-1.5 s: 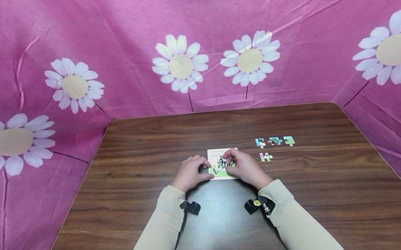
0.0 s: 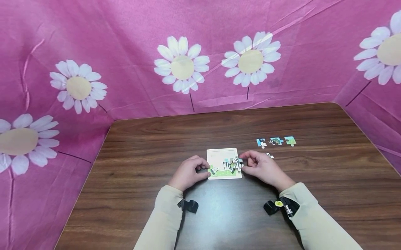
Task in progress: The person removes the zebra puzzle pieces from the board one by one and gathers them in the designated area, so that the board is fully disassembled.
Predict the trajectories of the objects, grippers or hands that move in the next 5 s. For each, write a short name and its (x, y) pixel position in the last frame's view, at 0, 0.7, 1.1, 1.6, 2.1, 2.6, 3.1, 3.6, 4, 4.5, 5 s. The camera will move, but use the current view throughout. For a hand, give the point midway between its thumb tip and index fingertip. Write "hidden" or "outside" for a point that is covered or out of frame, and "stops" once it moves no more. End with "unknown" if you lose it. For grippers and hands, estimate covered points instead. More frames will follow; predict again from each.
black-and-white striped puzzle piece: (237, 163) (257, 162) (268, 159) (278, 156) (282, 155) stops
right hand: (246, 166) (266, 163) (277, 160) (287, 157) (292, 156) (291, 155) (279, 155) (249, 162) (238, 164) stops

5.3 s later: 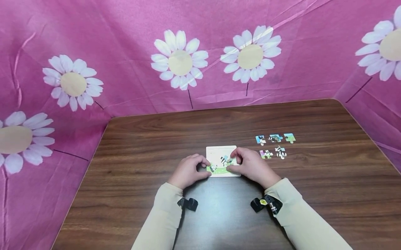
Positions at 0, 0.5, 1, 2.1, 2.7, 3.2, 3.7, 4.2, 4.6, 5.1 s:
blue-green zebra edge puzzle piece: (227, 159) (228, 161) (248, 162) (273, 155) (290, 152) (295, 151) stops
right hand: (234, 165) (238, 164) (257, 163) (286, 157) (303, 153) (308, 152) (305, 152) (306, 149) (276, 153) (239, 164)

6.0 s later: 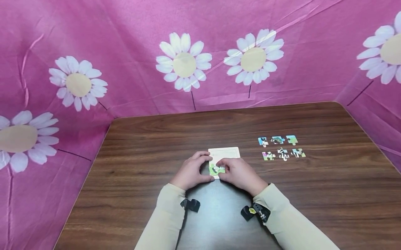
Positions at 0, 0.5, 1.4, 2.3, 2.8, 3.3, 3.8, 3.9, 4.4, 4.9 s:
green grass corner puzzle piece: (215, 169) (232, 166) (271, 169) stops
right hand: (223, 172) (240, 169) (281, 170) (281, 172) (246, 172) (231, 170) (233, 170) (234, 171) (233, 172) (231, 175)

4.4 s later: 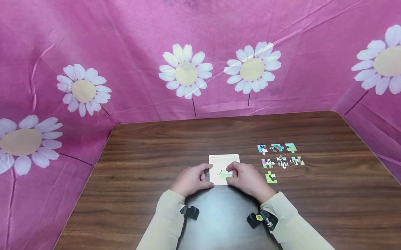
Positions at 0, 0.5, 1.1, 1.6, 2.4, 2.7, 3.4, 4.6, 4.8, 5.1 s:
green grass edge puzzle piece: (224, 175) (222, 178) (221, 179) (225, 184) (228, 179) (246, 182) (287, 178) stops
right hand: (233, 177) (230, 181) (230, 179) (232, 182) (235, 182) (253, 186) (295, 180) (271, 181) (255, 182) (242, 179)

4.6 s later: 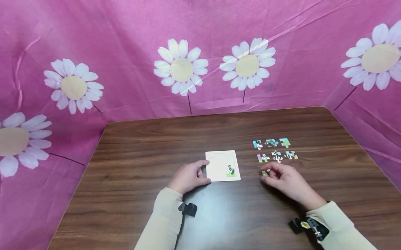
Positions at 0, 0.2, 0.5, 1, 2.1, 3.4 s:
zebra leg corner puzzle piece: (231, 172) (231, 172) (231, 172) (229, 170) (239, 181) hidden
right hand: (266, 176) (251, 177) (238, 174) (236, 171) (245, 183) unknown

